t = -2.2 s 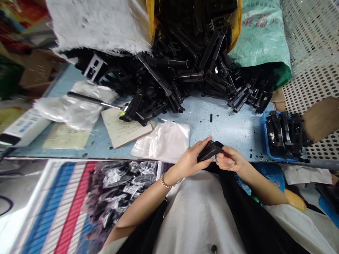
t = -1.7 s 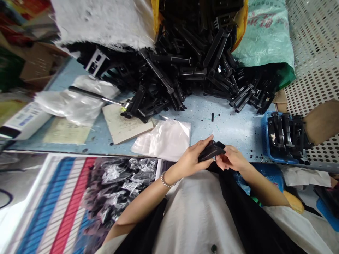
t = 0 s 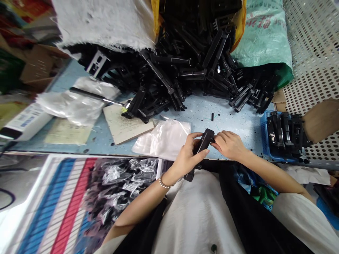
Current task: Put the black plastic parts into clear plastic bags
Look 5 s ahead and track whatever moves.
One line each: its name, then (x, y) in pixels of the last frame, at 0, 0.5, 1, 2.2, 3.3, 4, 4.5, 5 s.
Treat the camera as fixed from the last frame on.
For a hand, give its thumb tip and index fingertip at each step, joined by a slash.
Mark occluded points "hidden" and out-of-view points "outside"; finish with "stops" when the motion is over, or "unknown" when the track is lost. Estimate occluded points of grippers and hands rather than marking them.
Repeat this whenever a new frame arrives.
pair of black plastic parts: (200, 152) (198, 149) (196, 148) (220, 136) stops
pair of black plastic parts: hidden hidden hidden (231, 122) (199, 134) (205, 132) (194, 131) (213, 142)
left hand: (208, 151)/(202, 134) (204, 142)/(199, 136) (203, 141)/(197, 134) (223, 119)/(227, 119) (205, 121)/(207, 124) (204, 131)/(199, 125) (202, 129)/(192, 124) (217, 134)/(211, 121)
right hand: (209, 144)/(215, 145) (208, 141)/(212, 143) (207, 135)/(210, 141) (237, 128)/(233, 123) (199, 156)/(205, 151) (204, 145)/(208, 161) (204, 143)/(206, 150) (236, 117)/(238, 110)

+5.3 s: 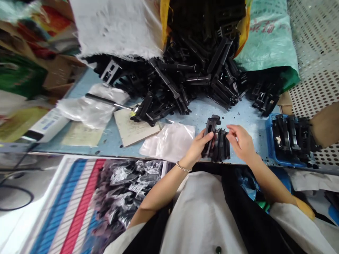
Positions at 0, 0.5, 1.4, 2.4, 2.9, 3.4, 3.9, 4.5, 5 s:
pair of black plastic parts: (210, 135) (200, 136) (211, 143) (218, 151) stops
pair of black plastic parts: hidden hidden (237, 99) (209, 134) (211, 144) (207, 143) (207, 151) (208, 146) (208, 146)
left hand: (216, 131)/(215, 136) (205, 129)/(204, 133) (209, 138)/(206, 130) (213, 140)/(203, 122) (210, 143)/(208, 130) unknown
right hand: (225, 138)/(221, 131) (206, 145)/(209, 145) (230, 98)/(234, 100) (212, 152)/(214, 148) (216, 138)/(221, 136) (212, 137)/(216, 137) (213, 146)/(221, 142) (213, 141)/(222, 139) (212, 140)/(219, 139)

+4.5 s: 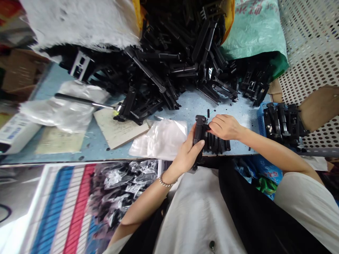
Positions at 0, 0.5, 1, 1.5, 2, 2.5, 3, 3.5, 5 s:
pair of black plastic parts: (199, 140) (198, 140) (192, 131) (204, 137) (200, 133) stops
pair of black plastic parts: hidden hidden (210, 92) (213, 91) (202, 116) (197, 129) (188, 143) (186, 139) (179, 120)
left hand: (202, 140)/(197, 123) (201, 140)/(198, 123) (193, 128)/(194, 123) (202, 136)/(199, 124) (194, 109)/(207, 108) (204, 125)/(200, 126) (186, 131)/(193, 135) unknown
right hand: (204, 134)/(213, 132) (203, 133)/(211, 131) (213, 134)/(212, 123) (212, 100)/(215, 90) (212, 117)/(204, 132) (203, 116)/(205, 126) (196, 159)/(198, 156) (197, 155)/(195, 145) (187, 131)/(185, 134)

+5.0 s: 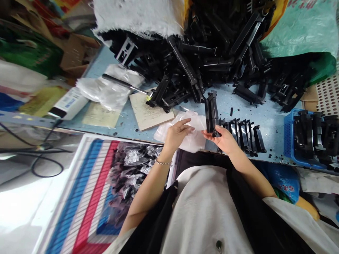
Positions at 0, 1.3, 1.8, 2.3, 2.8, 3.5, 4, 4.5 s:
pair of black plastic parts: (235, 133) (235, 133) (235, 133) (235, 133) (235, 133) (235, 133) (235, 133) (226, 139)
pair of black plastic parts: (224, 127) (224, 127) (224, 127) (218, 135) (214, 133) (203, 134) (158, 186) (164, 175)
pair of black plastic parts: (211, 114) (200, 140) (174, 152) hidden hidden hidden hidden hidden
clear plastic bag: (193, 127) (196, 138) (182, 156) hidden hidden hidden hidden hidden
clear plastic bag: hidden hidden hidden (194, 131) (193, 129) (197, 130) (157, 192) (162, 178)
left hand: (192, 129)/(191, 122) (186, 138)/(193, 123) (170, 166)/(175, 156) (191, 139)/(190, 138) (194, 131)/(194, 132) (198, 148)/(208, 136) (158, 186)/(167, 179) (175, 165)/(172, 170)
right hand: (214, 126)/(210, 129) (206, 140)/(202, 153) (213, 150)/(211, 144) (224, 142)/(224, 135) (219, 143)/(218, 146) (208, 140)/(206, 144) (227, 140)/(222, 135) (235, 130)/(225, 129)

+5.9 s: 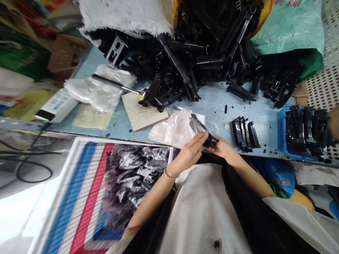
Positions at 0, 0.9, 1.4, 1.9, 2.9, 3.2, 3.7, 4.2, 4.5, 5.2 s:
pair of black plastic parts: (239, 133) (239, 133) (239, 133) (239, 133) (239, 133) (239, 133) (243, 138) (251, 128) (237, 123) hidden
clear plastic bag: hidden (199, 130) (218, 118) (223, 118) (214, 118) (208, 122) (212, 121) (220, 120) (232, 121) hidden
left hand: (198, 146)/(208, 132) (172, 182)/(166, 188) (206, 133)/(207, 126) (216, 131)/(214, 131) (205, 121)/(198, 129) (203, 124)/(197, 128) (198, 122)/(202, 116) (218, 124)/(221, 117) (221, 130)/(228, 114) unknown
right hand: (204, 138)/(205, 142) (202, 131)/(198, 122) (216, 115)/(212, 112) (215, 111)/(213, 110) (209, 123)/(212, 124) (217, 121)/(219, 125) (232, 124)/(231, 121) (271, 125)/(272, 106) (240, 133)/(236, 126) (249, 130)/(250, 125)

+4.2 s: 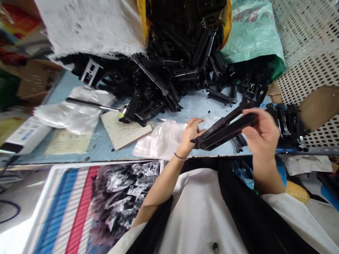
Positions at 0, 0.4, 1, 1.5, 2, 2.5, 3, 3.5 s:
pair of black plastic parts: (239, 143) (237, 139) (236, 136) (233, 135) (231, 135) (213, 126) (189, 116) (185, 118)
pair of black plastic parts: (225, 131) (217, 127) hidden hidden hidden hidden hidden hidden
clear plastic bag: (203, 126) (213, 126) hidden hidden hidden hidden hidden hidden
right hand: (240, 126)/(239, 109) (221, 136)/(215, 130) (233, 131)/(234, 126) unknown

